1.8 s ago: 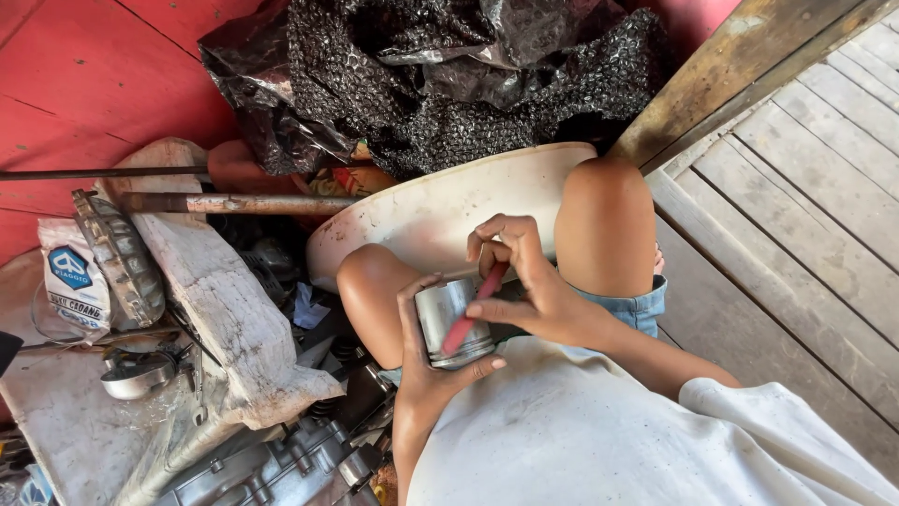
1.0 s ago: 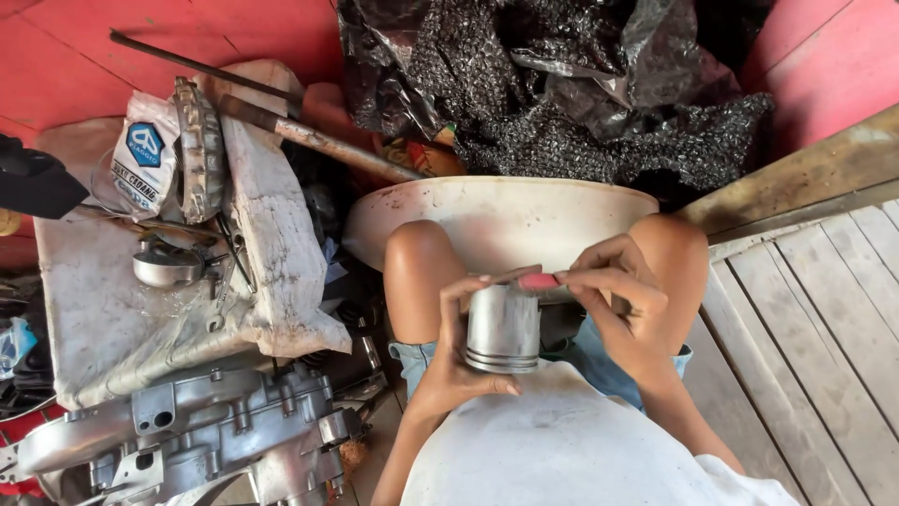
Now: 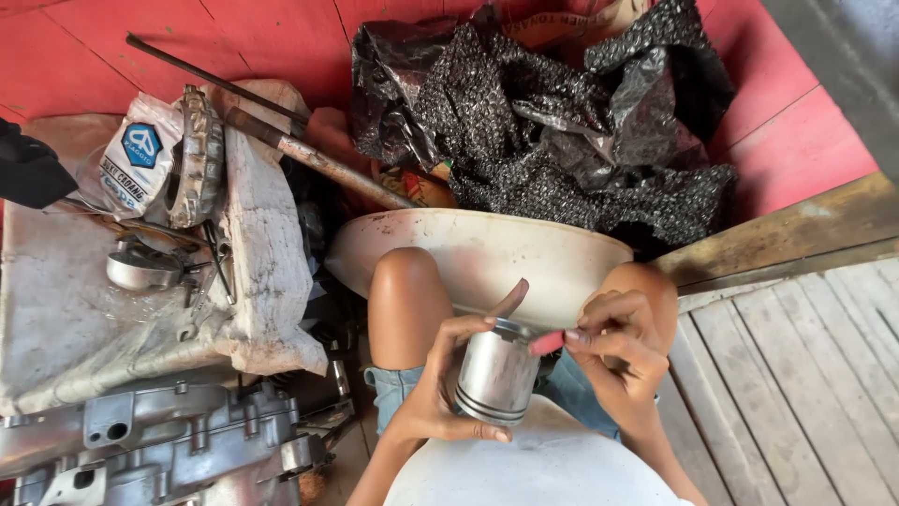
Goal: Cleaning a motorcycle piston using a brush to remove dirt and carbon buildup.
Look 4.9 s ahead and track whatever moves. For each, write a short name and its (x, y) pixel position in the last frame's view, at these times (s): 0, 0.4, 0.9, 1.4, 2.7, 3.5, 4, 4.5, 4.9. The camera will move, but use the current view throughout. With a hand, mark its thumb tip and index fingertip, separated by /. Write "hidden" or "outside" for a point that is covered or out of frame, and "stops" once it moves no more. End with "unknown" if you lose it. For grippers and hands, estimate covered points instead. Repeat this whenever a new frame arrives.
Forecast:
silver metal piston: (497, 374) (496, 345) (520, 356) (526, 351) (509, 357) (533, 358) (519, 349) (536, 360) (543, 363)
red-handled brush: (573, 336) (568, 370) (589, 354) (584, 377) outside outside outside outside outside
left hand: (509, 450)/(495, 329) (520, 420)/(486, 303) (539, 431)/(508, 306) (551, 425)/(517, 306) (523, 427)/(506, 311) (548, 427)/(529, 313) (535, 414)/(514, 304) (548, 427)/(537, 320) (555, 435)/(543, 321)
right hand: (562, 339)/(568, 347) (554, 378)/(562, 391) (580, 357)/(590, 367) (578, 375)/(587, 382) outside outside (879, 203)/outside outside (828, 264)/outside

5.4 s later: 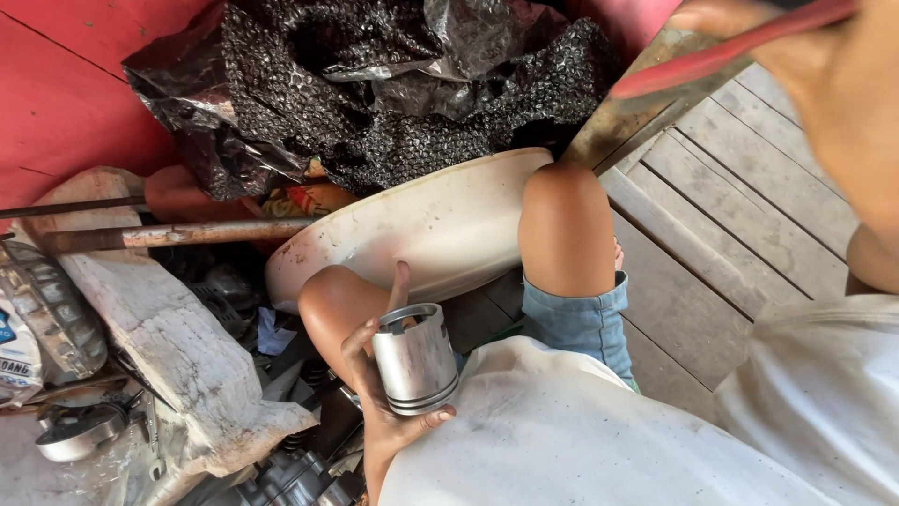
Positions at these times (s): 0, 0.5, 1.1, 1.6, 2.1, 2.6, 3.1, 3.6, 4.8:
silver metal piston: (416, 360) (421, 347) (393, 340) (400, 337) (388, 357) (380, 357) (385, 356) (409, 335) (408, 347)
red-handled brush: (774, 149) (801, 170) (439, 301) (449, 266) (757, 123) (780, 101) (635, 217) (455, 301) (599, 102)
left hand: (460, 411)/(380, 319) (466, 400)/(393, 309) (443, 386)/(364, 309) (444, 382)/(370, 304) (437, 399)/(361, 321) (426, 394)/(349, 321) (434, 391)/(351, 320) (457, 374)/(379, 300) (454, 385)/(377, 315)

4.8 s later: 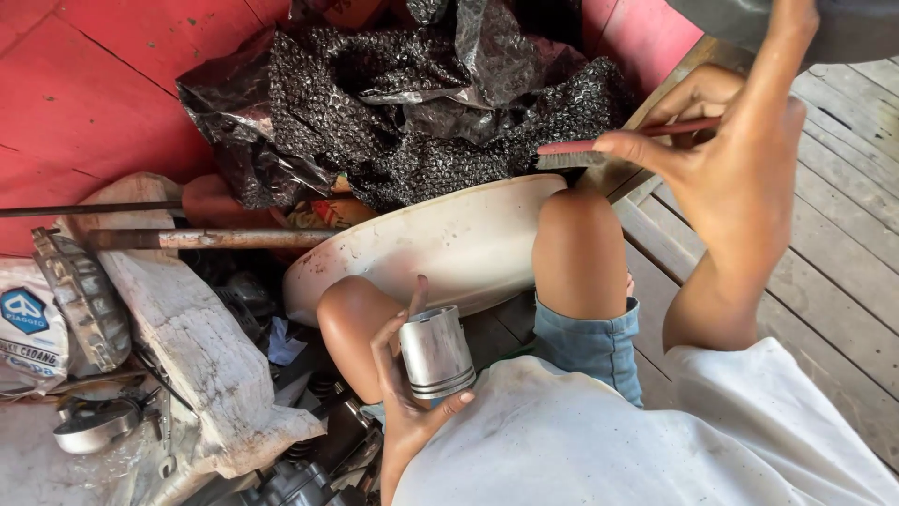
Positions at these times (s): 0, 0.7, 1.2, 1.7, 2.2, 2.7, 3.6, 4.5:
silver metal piston: (437, 353) (441, 341) (444, 334) (449, 335) (440, 344) (439, 355) (440, 346) (412, 353)
red-handled brush: (646, 135) (510, 282) (508, 296) (496, 319) (494, 288) (570, 227) (479, 340) (451, 308)
left hand: (479, 395)/(411, 318) (483, 382)/(413, 302) (484, 371)/(420, 299) (495, 372)/(432, 298) (479, 383)/(417, 307) (483, 395)/(419, 319) (487, 383)/(422, 308) (449, 392)/(391, 320)
right hand: (588, 142)/outside (493, 323)/(478, 217) (493, 338)/(477, 254) (483, 360)/(459, 289) (473, 321)/(460, 243) (530, 252)/(560, 220) (468, 382)/(474, 364) (438, 339)/(445, 328)

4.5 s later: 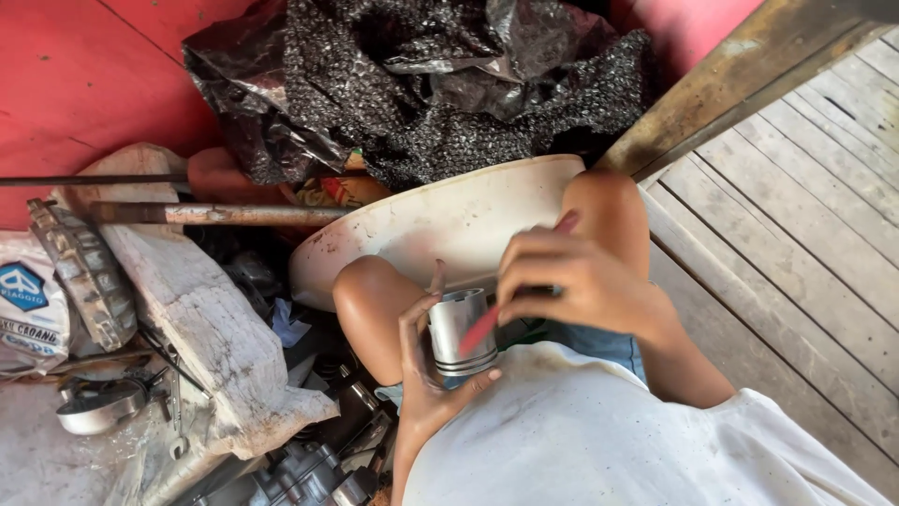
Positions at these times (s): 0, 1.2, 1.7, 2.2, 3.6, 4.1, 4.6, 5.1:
silver metal piston: (462, 333) (509, 319) (524, 325) (454, 331) (504, 312) (511, 316) (458, 340) (469, 366)
red-handled brush: (515, 287) (552, 303) (572, 308) (510, 313) (575, 285) (591, 234) (532, 307) (545, 297)
left hand: (501, 374)/(441, 298) (549, 356)/(495, 282) (560, 370)/(532, 302) (510, 375)/(435, 308) (560, 344)/(504, 284) (564, 358)/(505, 275) (511, 372)/(443, 304) (530, 398)/(453, 330)
right hand: (501, 318)/(509, 307) (541, 331)/(544, 320) (563, 337)/(568, 318) (501, 345)/(496, 338) (556, 310)/(561, 296) (567, 255)/(576, 239) (519, 343)/(512, 327) (521, 317)/(525, 300)

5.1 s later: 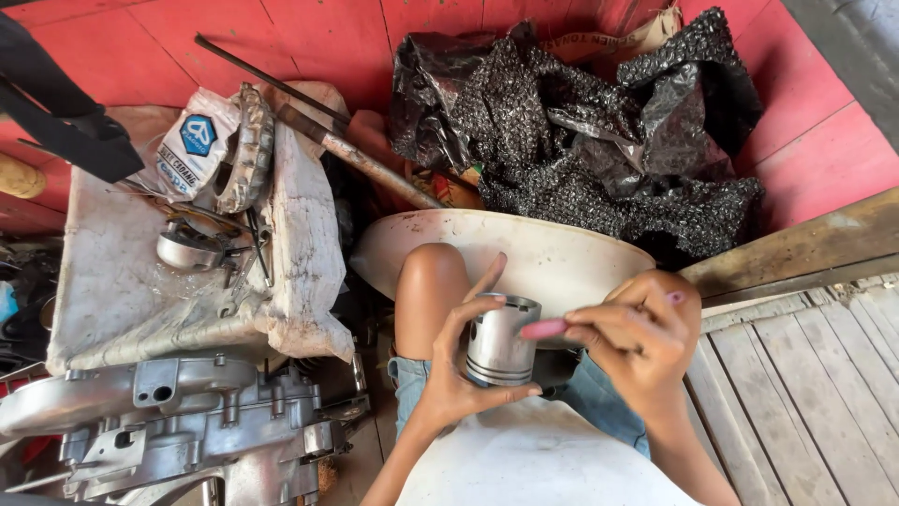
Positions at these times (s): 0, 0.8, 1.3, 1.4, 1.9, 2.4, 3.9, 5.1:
silver metal piston: (501, 342) (538, 378) (575, 364) (578, 375) (625, 247) (504, 47) (483, 54) (483, 60)
red-handled brush: (587, 322) (591, 394) (652, 362) (634, 394) (759, 272) (649, 43) (542, 123) (594, 65)
left hand: (536, 396)/(506, 304) (569, 441)/(529, 312) (617, 436)/(570, 309) (617, 455)/(576, 318) (721, 358)/(603, 141) (559, 127)/outside (521, 108)/outside (528, 120)/outside
right hand: (558, 330)/(570, 316) (570, 401)/(578, 395) (623, 348)/(635, 364) (615, 384)/(623, 390) (754, 244)/(748, 266) (647, 39)/(655, 52) (538, 127)/(545, 122) (586, 63)/(599, 66)

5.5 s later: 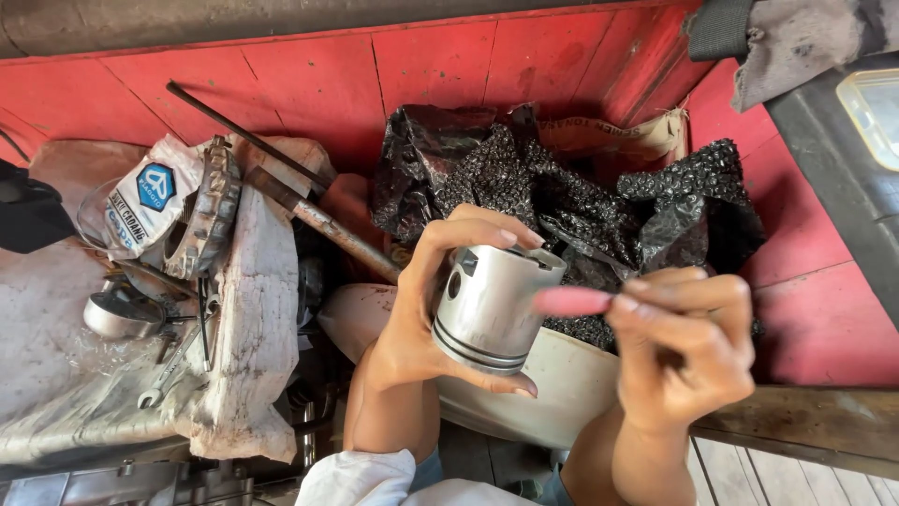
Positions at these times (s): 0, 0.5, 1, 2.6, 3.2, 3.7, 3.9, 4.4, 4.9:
silver metal piston: (496, 309) (489, 312) (484, 311) (467, 308) (506, 311) (497, 284) (497, 296) (508, 293) (512, 301)
red-handled brush: (622, 302) (585, 342) (573, 349) (550, 353) (576, 501) outside (616, 354) (651, 304) (621, 329)
left hand: (531, 395)/(501, 245) (524, 405)/(493, 245) (513, 401)/(485, 251) (496, 402)/(471, 245) (522, 403)/(514, 250) (514, 389)/(508, 223) (527, 375)/(505, 241) (541, 348)/(543, 252) (539, 305)/(555, 287)
right hand: (611, 298)/(626, 309) (578, 337)/(591, 352) (566, 347)/(574, 353) (559, 338)/(571, 350) outside (660, 488)/(665, 463) (639, 365)/(615, 352) (637, 304)/(649, 304) (595, 348)/(603, 335)

